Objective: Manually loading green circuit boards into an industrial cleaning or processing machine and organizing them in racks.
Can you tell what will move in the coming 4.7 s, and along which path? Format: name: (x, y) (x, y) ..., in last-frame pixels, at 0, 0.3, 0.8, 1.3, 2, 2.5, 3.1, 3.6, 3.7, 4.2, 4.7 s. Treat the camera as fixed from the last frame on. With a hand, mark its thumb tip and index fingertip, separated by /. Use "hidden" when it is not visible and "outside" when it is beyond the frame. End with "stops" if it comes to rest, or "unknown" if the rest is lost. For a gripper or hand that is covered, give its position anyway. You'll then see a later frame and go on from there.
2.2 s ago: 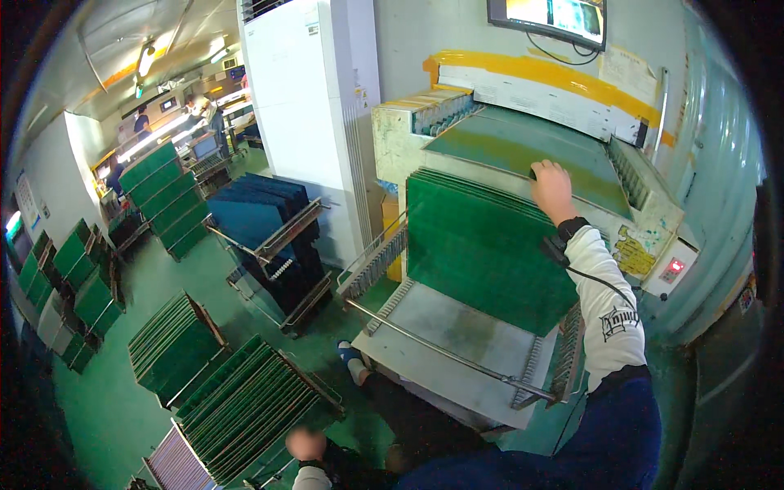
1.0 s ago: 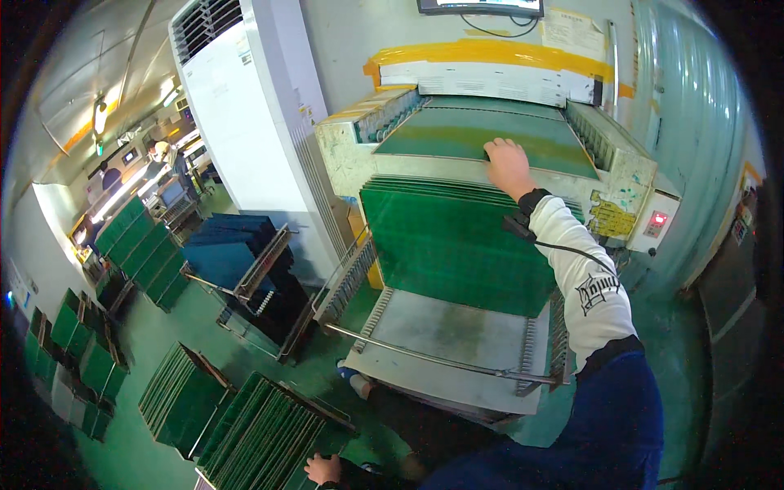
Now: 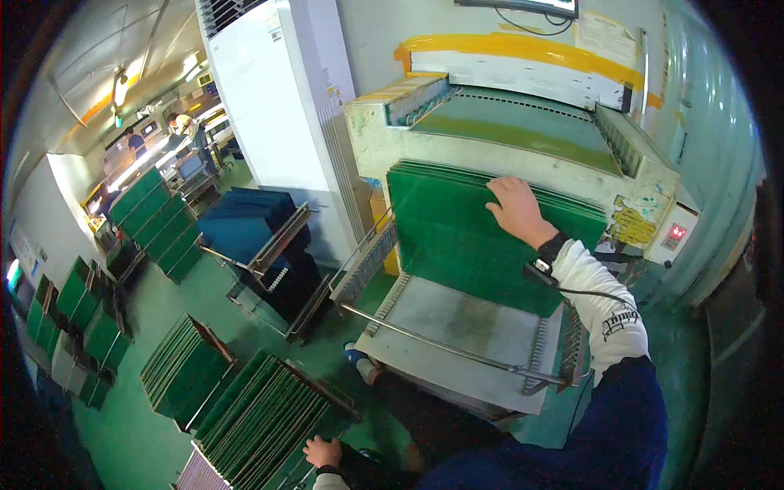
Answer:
right hand: (492, 205)/(491, 183) (494, 215)/(490, 191) (488, 215)/(494, 201) stops

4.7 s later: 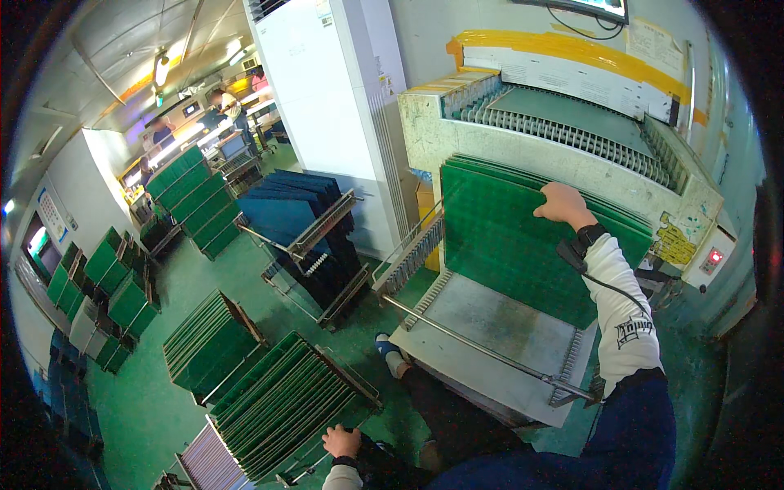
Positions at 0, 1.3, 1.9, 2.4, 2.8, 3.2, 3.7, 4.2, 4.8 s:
green circuit board: (524, 241) (520, 242) (517, 242) (517, 242) (518, 242) (518, 241) (517, 241) (516, 239) (585, 48)
right hand: (537, 214)/(545, 198) (539, 215)/(545, 192) (541, 213)/(548, 193) (541, 212)/(548, 196) (542, 214)/(549, 196) (543, 212)/(549, 199) (542, 211)/(549, 195) (532, 210)/(538, 193) outside

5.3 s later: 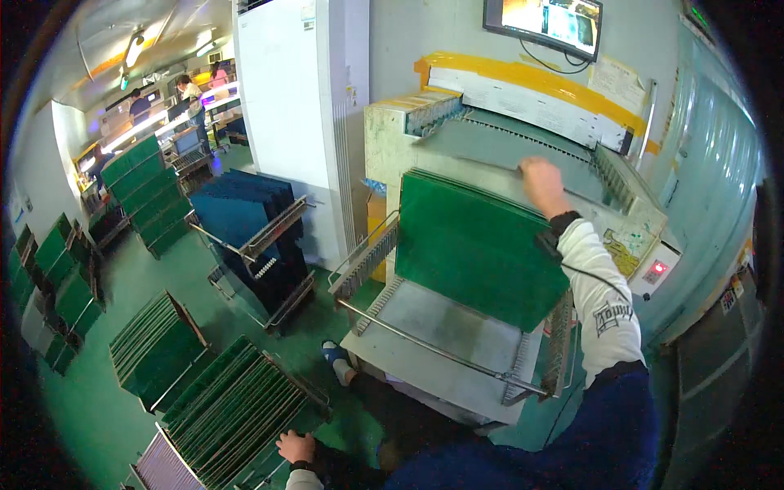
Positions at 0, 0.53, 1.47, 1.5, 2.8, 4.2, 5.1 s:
green circuit board: (508, 157) (515, 158) (532, 158) (532, 158) (518, 139) stops
right hand: (527, 173)/(525, 170) (521, 178)/(519, 174) (522, 179)/(522, 171) (522, 179)/(522, 171) (495, 221)/(499, 208) (497, 225)/(504, 208) (498, 223)/(506, 203)

